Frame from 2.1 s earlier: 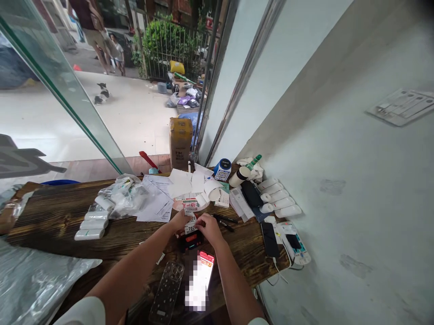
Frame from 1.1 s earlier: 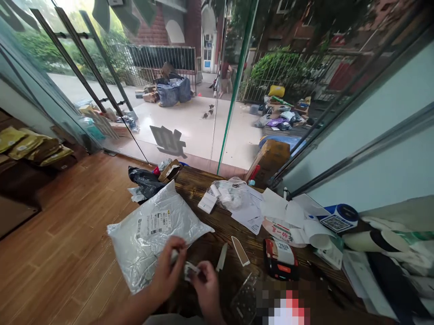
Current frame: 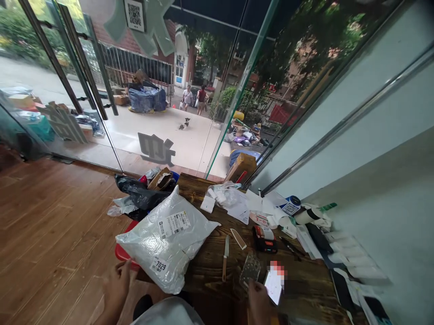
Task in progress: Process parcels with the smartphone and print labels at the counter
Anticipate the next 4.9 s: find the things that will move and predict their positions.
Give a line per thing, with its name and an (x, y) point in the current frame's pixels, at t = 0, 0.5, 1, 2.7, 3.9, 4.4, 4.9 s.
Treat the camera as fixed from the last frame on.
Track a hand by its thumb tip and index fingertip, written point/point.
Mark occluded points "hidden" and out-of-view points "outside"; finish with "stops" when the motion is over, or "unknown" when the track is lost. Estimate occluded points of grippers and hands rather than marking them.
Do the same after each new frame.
smartphone with lit screen: (275, 283) (278, 279) (277, 277) (172, 254) (165, 262) (159, 260) (154, 260)
right hand: (249, 275)/(250, 283) (265, 274)/(280, 285) (266, 267)/(269, 270) (188, 236)/(172, 238) (175, 260)/(171, 240) (169, 254)/(165, 237) (164, 251)/(161, 235)

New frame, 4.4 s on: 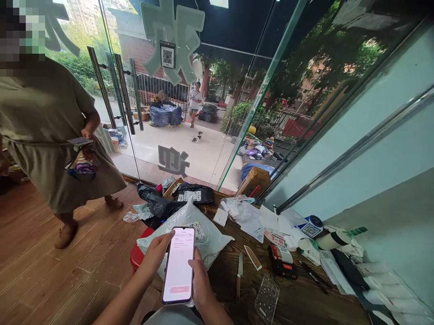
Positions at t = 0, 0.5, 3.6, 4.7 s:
smartphone with lit screen: (180, 265) (175, 264) (217, 239) (212, 233)
black plastic mailer parcel: (193, 194) (193, 194) (200, 197) (203, 198)
left hand: (176, 231)/(176, 244) (170, 231)/(172, 245) (185, 200)/(183, 202) (204, 221)/(205, 223)
right hand: (188, 260)/(184, 244) (184, 257)/(180, 242) (224, 239)/(218, 235) (224, 228)/(219, 224)

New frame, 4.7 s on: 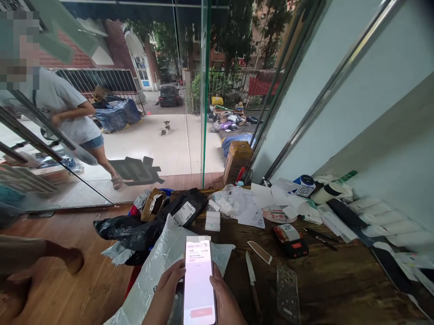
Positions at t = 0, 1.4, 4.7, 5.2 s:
smartphone with lit screen: (199, 282) outside outside (228, 324)
left hand: (184, 265)/(189, 260) (160, 313)/(178, 300) unknown
right hand: (213, 274)/(206, 260) outside/(191, 303) (255, 292)/(227, 299) (224, 267)/(210, 271)

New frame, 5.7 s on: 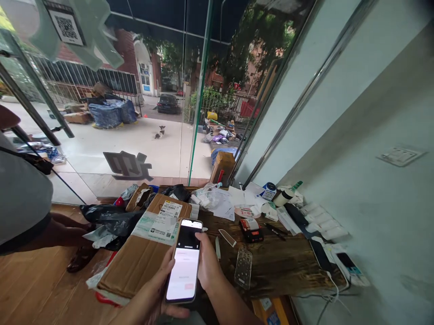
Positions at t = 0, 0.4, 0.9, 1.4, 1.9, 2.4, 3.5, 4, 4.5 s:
smartphone with lit screen: (185, 261) (185, 267) (181, 268) (180, 270) (179, 271) (176, 270) (160, 262) (159, 249) (159, 248)
left hand: (181, 258)/(177, 243) (183, 267)/(181, 246) (171, 268)/(167, 251) (171, 268)/(168, 251) (166, 267)/(174, 247) (169, 279)/(168, 248) (152, 273)/(148, 244) (150, 254)/(147, 231) (150, 256)/(147, 231)
right hand: (197, 232)/(191, 234) (197, 228)/(188, 232) (181, 256)/(184, 238) (190, 248)/(187, 239) (181, 263)/(184, 238) (187, 276)/(177, 249) (175, 250)/(169, 236) unknown

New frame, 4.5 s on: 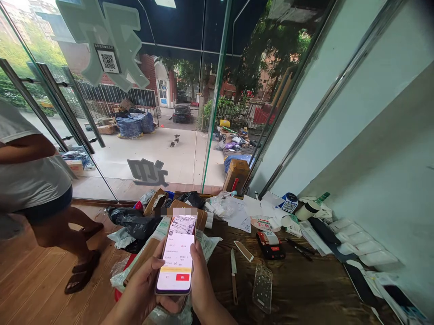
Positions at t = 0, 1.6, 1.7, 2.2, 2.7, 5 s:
smartphone with lit screen: (178, 253) (217, 301) (218, 307) (218, 289) (232, 279) (210, 261)
left hand: (171, 260)/(166, 235) (197, 306)/(216, 273) (199, 312)/(220, 277) (205, 290)/(211, 256) (220, 283)/(221, 253) unknown
right hand: (190, 247)/(185, 234) outside/(226, 280) outside/(227, 284) (235, 275)/(227, 258) (241, 238)/(235, 235) (215, 223)/(211, 222)

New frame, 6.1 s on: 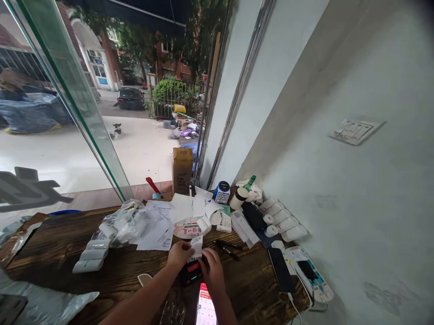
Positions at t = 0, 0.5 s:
left hand: (191, 244)/(190, 247) (197, 251)/(197, 239)

